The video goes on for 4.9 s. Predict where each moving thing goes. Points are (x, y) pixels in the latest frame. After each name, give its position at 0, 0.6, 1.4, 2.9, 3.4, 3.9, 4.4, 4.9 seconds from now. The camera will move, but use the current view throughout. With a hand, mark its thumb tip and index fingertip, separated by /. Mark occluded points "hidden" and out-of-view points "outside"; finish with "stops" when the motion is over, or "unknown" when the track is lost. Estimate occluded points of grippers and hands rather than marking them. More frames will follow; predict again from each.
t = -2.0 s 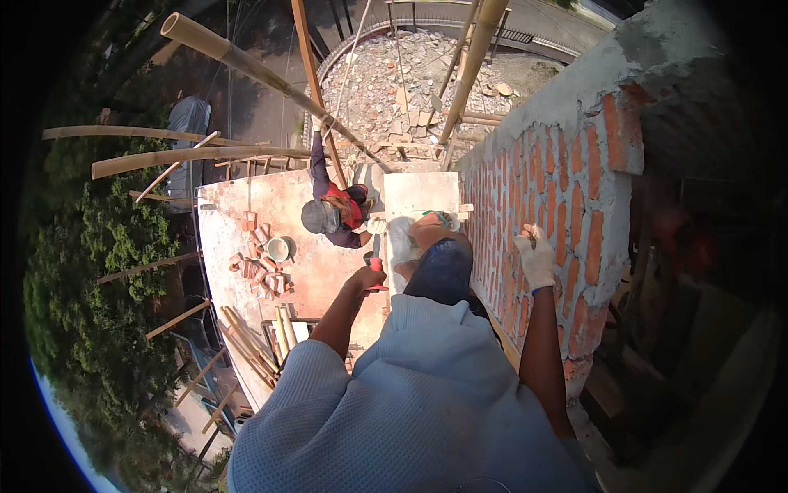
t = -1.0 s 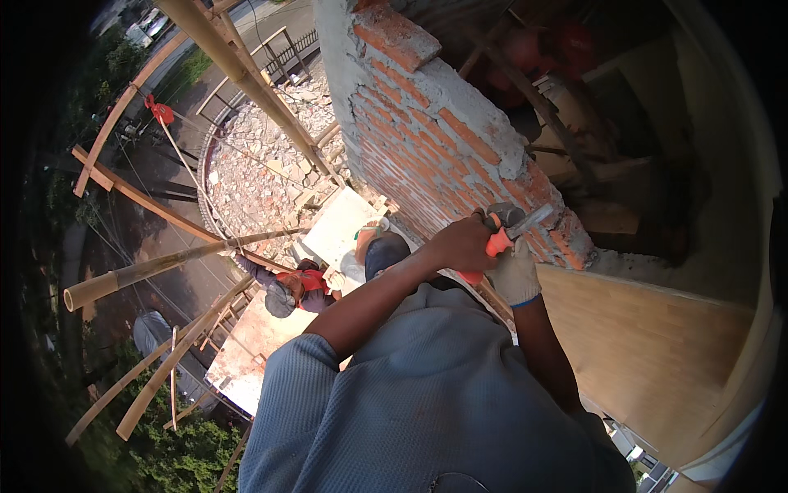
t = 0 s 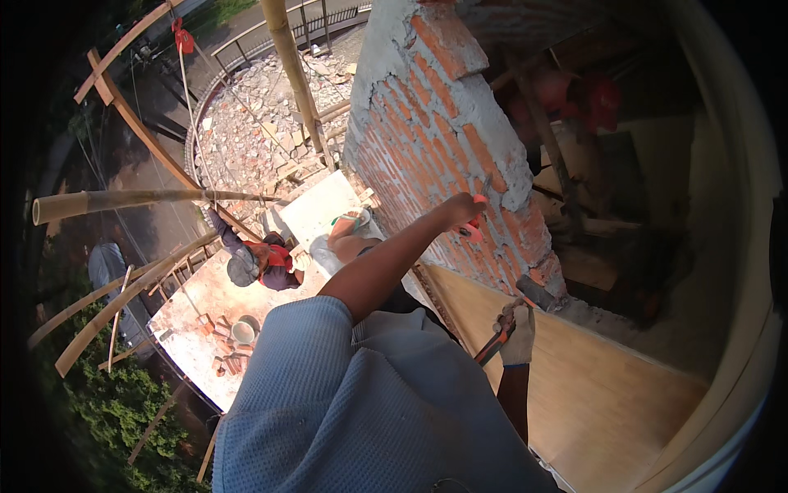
chisel with red hand guard: (477, 210) (477, 204) (477, 201) (481, 199) (479, 199) (478, 196) (485, 193) (490, 194)
club hammer with orange and black handle: (512, 320) (516, 310) (485, 264) (485, 250) (486, 254) (479, 244) stops
left hand: (483, 205)/(477, 218) (484, 186)/(487, 194) (484, 177)/(488, 190) (487, 179)/(491, 192) (486, 179)/(491, 190) (487, 178)/(491, 188) (498, 178)/(495, 191) (497, 182)/(494, 191)
right hand: (519, 310)/(518, 304) (507, 304)/(509, 303) (477, 267)/(489, 249) (472, 259)/(486, 249) (470, 263)/(484, 247) (474, 253)/(481, 240) (471, 253)/(482, 238) (471, 263)/(481, 247)

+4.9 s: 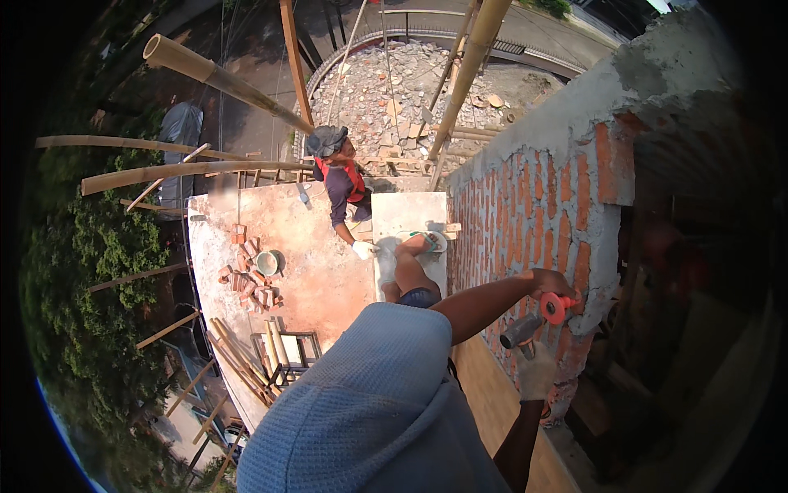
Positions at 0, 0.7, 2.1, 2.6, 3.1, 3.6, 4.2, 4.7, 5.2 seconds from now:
chisel with red hand guard: (563, 304) (476, 311) (408, 272) (308, 320) (336, 367) (334, 333) (343, 347) (345, 342) (349, 352)
club hammer with orange and black handle: (528, 345) (503, 362) (413, 298) (310, 338) (331, 378) (329, 351) (339, 365) stops
long chunk of mortar and brick: (591, 318) (591, 318) (590, 314) (587, 305) (587, 303) (589, 299) (594, 306) (596, 337) (571, 359)
left hand: (574, 298)/(566, 304) (488, 318)/(488, 324) (415, 252)/(416, 259) (309, 303)/(309, 308) (345, 356)/(344, 362) (344, 329)/(342, 331) (351, 344)/(349, 349) (354, 338)/(351, 344) (356, 355)/(350, 358)
right hand: (515, 352)/(529, 344) (494, 365)/(498, 370) (591, 306)/(623, 303) (575, 304)/(614, 292) (577, 304)/(615, 287) (578, 302)/(615, 289) (581, 309)/(617, 296) (583, 343)/(619, 327) (552, 369)/(586, 336)

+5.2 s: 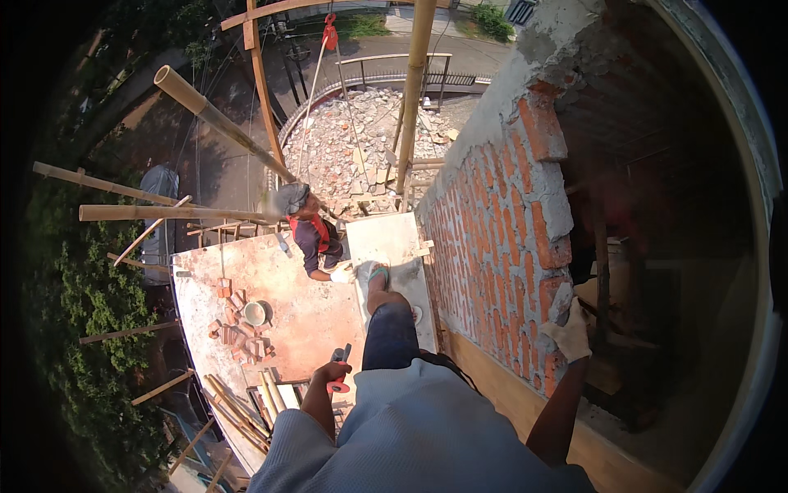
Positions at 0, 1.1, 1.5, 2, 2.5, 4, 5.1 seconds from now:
chisel with red hand guard: (341, 369) (331, 363) (322, 321) (321, 330) (319, 335) (314, 278) (330, 338)
club hammer with orange and black handle: (334, 376) (324, 366) (317, 316) (315, 337) (312, 335) (306, 277) (323, 325)
long chunk of mortar and brick: (557, 313) (403, 184) hidden hidden hidden hidden hidden
left hand: (349, 371)/(343, 374) (339, 365)/(334, 368) (330, 320)/(328, 323) (333, 333)/(327, 337) (327, 338)/(321, 342) (322, 279)/(316, 284) (343, 332)/(334, 336)
right hand: (540, 327)/(566, 291) (396, 197)/(399, 176) (561, 215)/(591, 207) (550, 230)/(582, 214) (490, 330)/(496, 340) (567, 293)/(577, 296) (573, 280)/(575, 279)

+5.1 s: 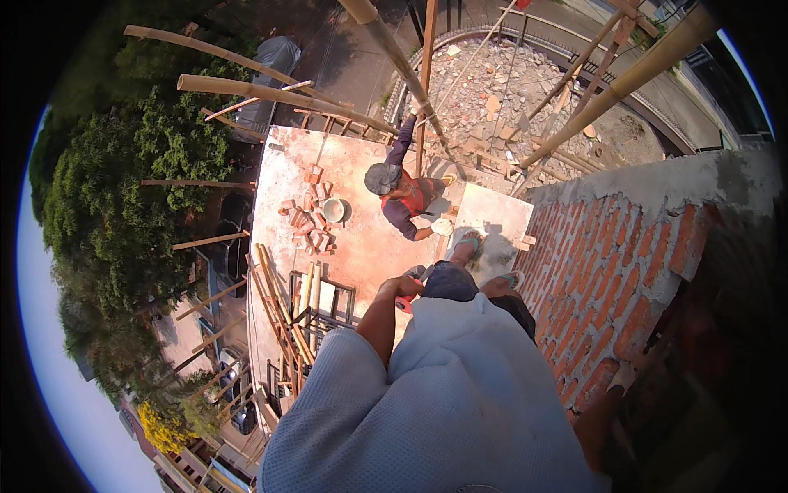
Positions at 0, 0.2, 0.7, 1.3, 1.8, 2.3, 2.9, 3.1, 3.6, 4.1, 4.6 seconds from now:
chisel with red hand guard: (409, 293) (409, 293) (403, 274) (406, 275) (393, 253) (459, 231) (531, 333) (525, 338) (503, 315) (513, 350) (515, 325)
club hammer with orange and black handle: (409, 279) (410, 279) (396, 267) (406, 265) (389, 248) (444, 229) (517, 338) (507, 346) (499, 321) (538, 337) (529, 396)
left hand: (423, 294)/(414, 293) (421, 294)/(413, 297) (412, 279)/(404, 280) (415, 278)/(411, 280) (404, 257)/(400, 259) (462, 238)/(452, 234) (534, 347)/(533, 341) (527, 351)/(527, 346) (506, 327)/(509, 319) (510, 365)/(514, 355) (523, 334)/(516, 336)
right hand: (623, 360)/(624, 359) (625, 359)/(624, 358) (624, 356)/(619, 360) (619, 358)/(622, 358) (610, 374)/(612, 377) (566, 357)/(570, 355) (574, 402)/(583, 399) outside (530, 340)/(523, 323) (544, 348)/(541, 321) (555, 386)/(547, 390)

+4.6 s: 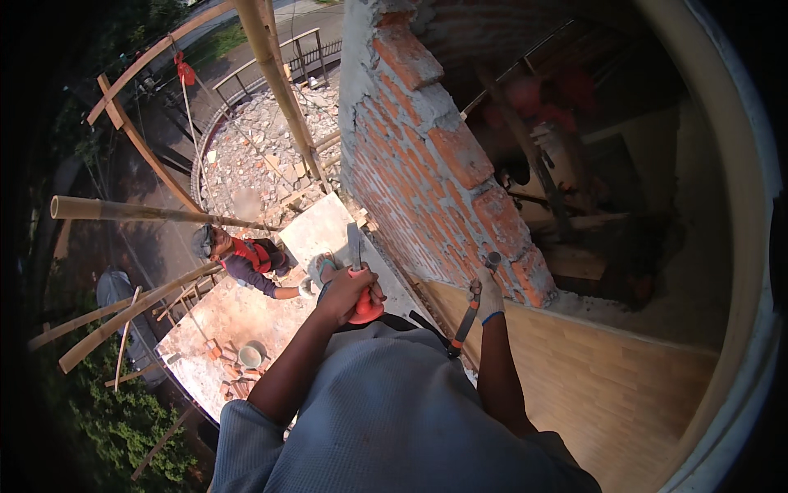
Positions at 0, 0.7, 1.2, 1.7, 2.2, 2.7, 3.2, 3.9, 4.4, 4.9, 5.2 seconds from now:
chisel with red hand guard: (358, 277) (337, 275) (324, 306) (323, 235) (219, 211) (213, 236) (324, 296) (336, 310) (339, 314) (327, 304) (311, 270)
club hammer with orange and black handle: (475, 299) (461, 298) (451, 297) (445, 283) (437, 266) (409, 248) (420, 280) (423, 293) (425, 302) (412, 294) (408, 273)
left hand: (373, 275)/(371, 283) (343, 267)/(346, 274) (309, 289)/(316, 292) (313, 226)/(320, 230) (219, 203)/(223, 207) (220, 228)/(217, 231) (329, 287)/(324, 295) (340, 304)/(335, 310) (343, 309)/(338, 315) (332, 300)/(326, 305) (318, 270)/(310, 269)
right hand: (481, 268)/(480, 278) (452, 340)/(458, 339) (443, 297)/(449, 297) (454, 304)/(460, 305) (431, 272)/(441, 276) (404, 257)/(410, 256) (419, 286)/(423, 280) (421, 300)/(425, 297) (424, 309)/(427, 307) (412, 303)/(416, 302) (406, 279)/(412, 275)

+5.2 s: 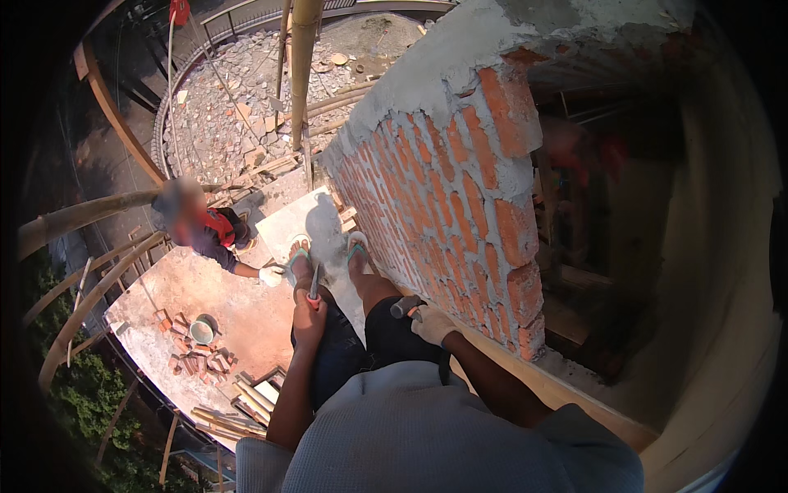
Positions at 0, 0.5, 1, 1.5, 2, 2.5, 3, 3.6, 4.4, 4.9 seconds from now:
chisel with red hand guard: (313, 299) (379, 251) (475, 207) (478, 196) (474, 192) (469, 191) (467, 184) (463, 179) (459, 176) (457, 172)
club hammer with orange and black handle: (417, 316) (430, 316) (453, 337) (495, 322) (504, 265) (482, 267) (474, 246) (463, 236) (464, 239) (473, 238)
left hand: (321, 301)/(311, 298) (389, 261)/(389, 251) (480, 183)/(487, 191) (485, 181)/(489, 184) (481, 170)/(486, 177) (475, 168)/(482, 176) (475, 163)/(480, 169) (474, 161)/(481, 170) (466, 161)/(472, 169) (460, 148)/(468, 162)
right hand: (416, 324)/(420, 317) (423, 324)/(430, 318) (445, 341)/(450, 336) (482, 322)/(484, 315) (492, 267)/(501, 247) (470, 259)/(480, 241) (459, 261)/(472, 243) (448, 258)/(462, 246) (452, 248)/(466, 245) (462, 246)/(478, 242)

